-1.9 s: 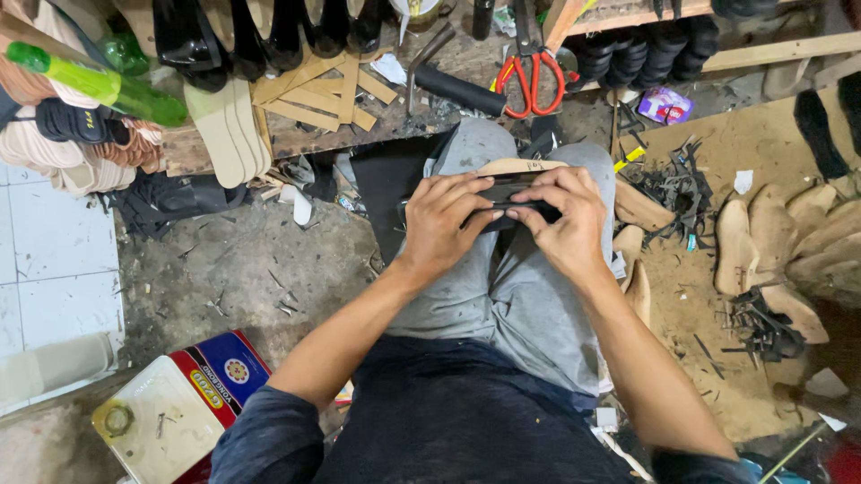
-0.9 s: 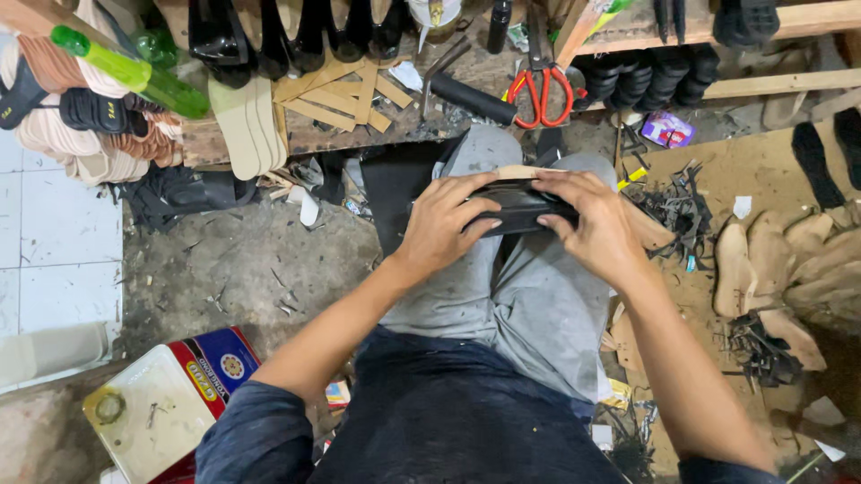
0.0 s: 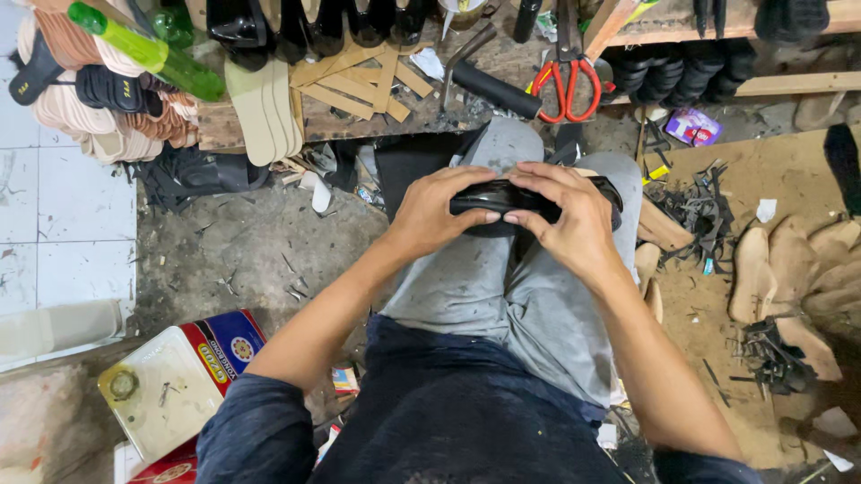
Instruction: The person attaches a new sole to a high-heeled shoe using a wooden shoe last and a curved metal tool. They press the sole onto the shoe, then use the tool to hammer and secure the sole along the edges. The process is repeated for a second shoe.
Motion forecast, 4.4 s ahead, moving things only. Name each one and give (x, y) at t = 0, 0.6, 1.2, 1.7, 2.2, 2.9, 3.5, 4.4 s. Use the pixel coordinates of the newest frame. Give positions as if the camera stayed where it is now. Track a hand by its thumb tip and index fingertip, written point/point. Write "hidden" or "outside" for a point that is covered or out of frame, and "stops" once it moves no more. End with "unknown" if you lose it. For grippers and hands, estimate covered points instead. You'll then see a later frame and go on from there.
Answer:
glossy black shoe with sole on wooden last: (525, 202) (521, 205) (524, 202) (502, 184) (520, 267) (524, 282) (519, 280) (474, 290)
left hand: (493, 221)/(492, 175) (483, 212)/(487, 181) (460, 193)/(469, 173) (484, 163)/(460, 122) (520, 254)/(513, 218) (535, 257)/(532, 226) (504, 316)/(500, 228) (419, 185)/(471, 201)
right hand: (509, 220)/(517, 183) (494, 214)/(500, 183) (569, 223)/(573, 180) (513, 263)/(536, 189) (533, 239)/(544, 211) (551, 222)/(543, 213) (507, 292)/(541, 233) (514, 108)/(516, 91)

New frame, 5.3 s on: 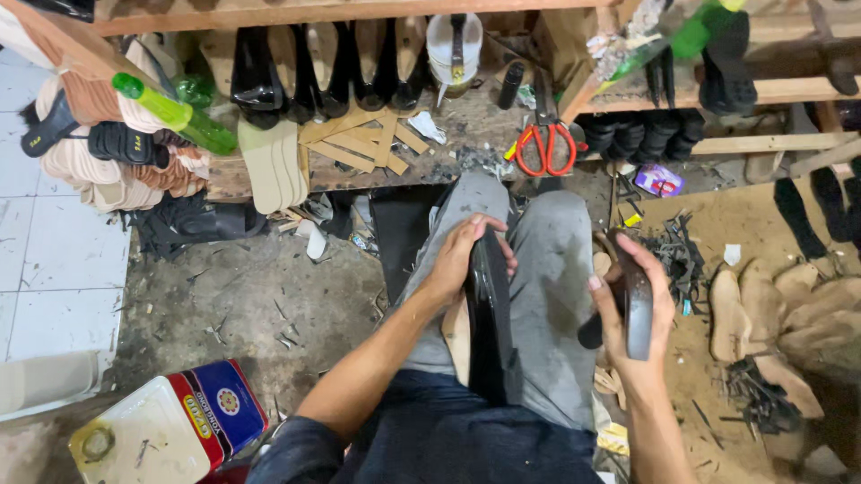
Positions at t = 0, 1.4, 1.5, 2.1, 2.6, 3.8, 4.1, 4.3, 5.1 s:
glossy black shoe with sole on wooden last: (484, 316) (498, 308) (496, 306) (496, 293) (500, 290) (566, 227) (571, 261) (570, 273) (569, 288)
curved metal hammer with black handle: (619, 307) (571, 325) (572, 313) (572, 267) (574, 250) (638, 306) (636, 358) (671, 378) (678, 397)
left hand: (475, 222)/(500, 230) (520, 216)/(534, 250) (517, 212)/(531, 247) (516, 208)/(531, 244) (519, 208)/(535, 245) (591, 168)/(635, 191) (603, 186)/(637, 222) (615, 221)/(635, 258) (619, 255)/(628, 291)
right hand: (587, 285)/(623, 241) (565, 296)/(556, 284) (558, 283)/(550, 272) (551, 243)/(541, 242) (557, 227)/(551, 228) (658, 284)/(650, 255) (633, 333)/(639, 304) (636, 351)/(643, 329) (637, 364)/(639, 338)

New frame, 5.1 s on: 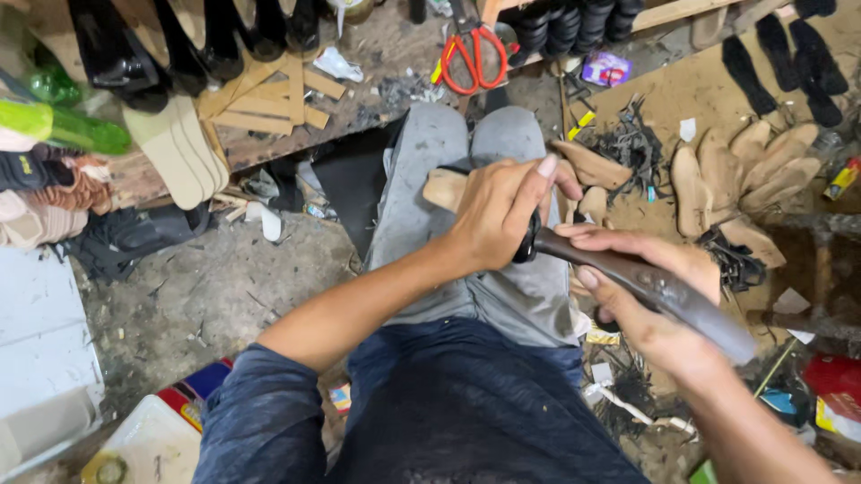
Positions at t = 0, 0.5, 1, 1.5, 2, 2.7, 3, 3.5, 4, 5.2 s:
glossy black shoe with sole on wooden last: (506, 210) (504, 217) (482, 232) (484, 245) (483, 227) (482, 222) (477, 223) (473, 217) (470, 211) (428, 91)
curved metal hammer with black handle: (632, 293) (628, 300) (620, 286) (591, 371) (589, 363) (578, 324) (573, 304) (564, 262) (549, 218) (534, 328)
left hand: (547, 162)/(569, 198) (550, 182)/(570, 210) (498, 207)/(521, 201) (496, 246)/(485, 236) (499, 246)/(482, 232) (497, 253)/(476, 232) (496, 251)/(482, 228) (490, 248)/(482, 227) (485, 237)/(480, 220) (428, 85)/(433, 80)
right hand: (589, 270)/(587, 244) (589, 281)/(587, 254) (571, 280)/(561, 253) (587, 342)/(576, 313) (558, 339)/(558, 318) (555, 300)/(553, 286) (552, 275)/(550, 264) (537, 236)/(538, 230) (523, 199)/(526, 194) (528, 356)/(497, 336)

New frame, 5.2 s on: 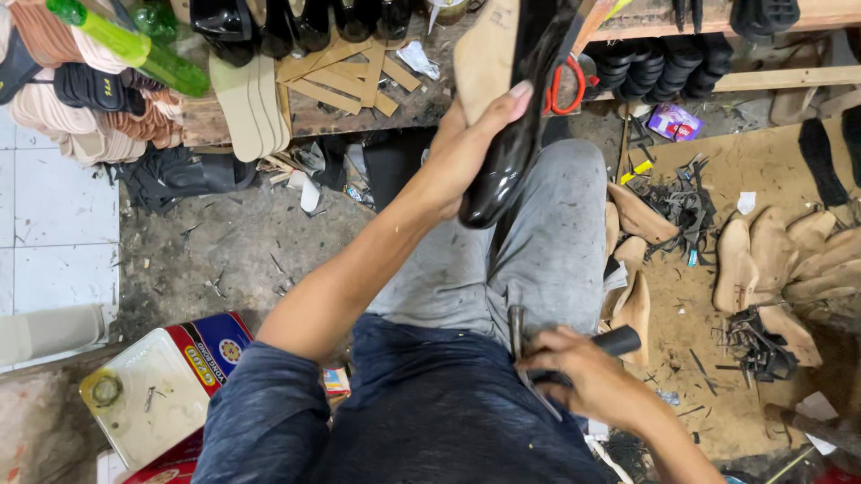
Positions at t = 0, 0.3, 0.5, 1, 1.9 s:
glossy black shoe with sole on wooden last: (511, 101) (548, 136) (562, 174) (580, 214) (561, 200)
left hand: (516, 95)/(516, 92) (558, 120)/(547, 112) (576, 153)/(580, 163) (608, 181)/(611, 208) (526, 211)/(551, 209)
right hand: (540, 387)/(514, 359) (562, 287)/(607, 241) (547, 297)/(584, 224) (565, 291)/(589, 256) (722, 177)/(722, 144)

